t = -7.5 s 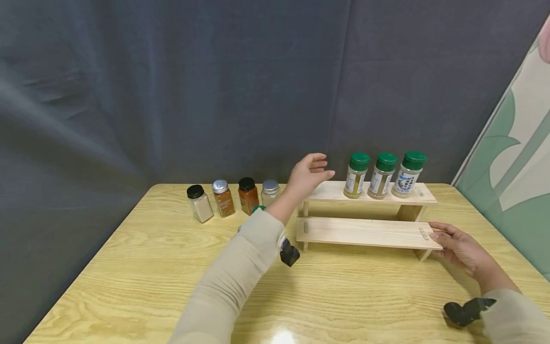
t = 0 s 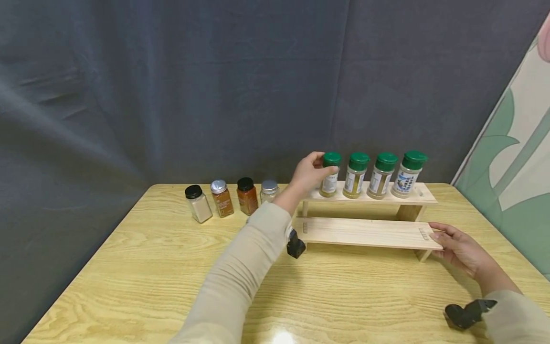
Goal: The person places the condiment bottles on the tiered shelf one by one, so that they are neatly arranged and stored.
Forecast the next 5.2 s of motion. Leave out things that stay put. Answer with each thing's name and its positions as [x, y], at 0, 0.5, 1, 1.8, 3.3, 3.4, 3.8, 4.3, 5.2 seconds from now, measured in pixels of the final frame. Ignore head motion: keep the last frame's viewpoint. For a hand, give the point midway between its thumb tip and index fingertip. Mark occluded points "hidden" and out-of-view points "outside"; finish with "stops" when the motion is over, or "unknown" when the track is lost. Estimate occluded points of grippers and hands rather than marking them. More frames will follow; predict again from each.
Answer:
left hand: [339, 161] [331, 161] [302, 166] [256, 174] [195, 185] [195, 186] [198, 191] [201, 194] [195, 189]

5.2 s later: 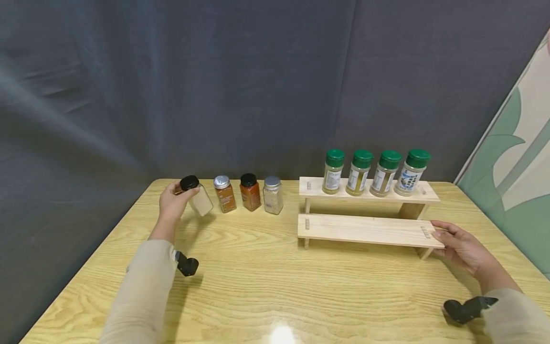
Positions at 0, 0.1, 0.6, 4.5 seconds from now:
black-lidded jar of white powder: [197, 196] [198, 196] [209, 194] [374, 213]
left hand: [199, 185] [200, 185] [212, 181] [389, 196]

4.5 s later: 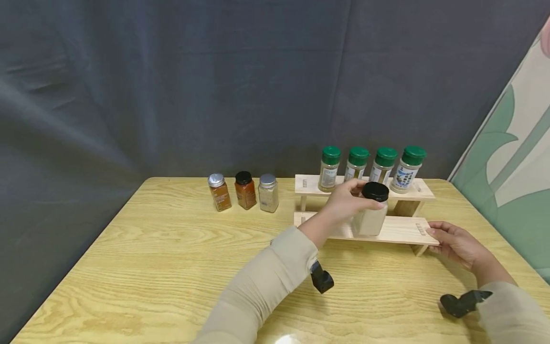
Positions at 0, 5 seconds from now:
black-lidded jar of white powder: [370, 211] [412, 214]
left hand: [385, 194] [281, 204]

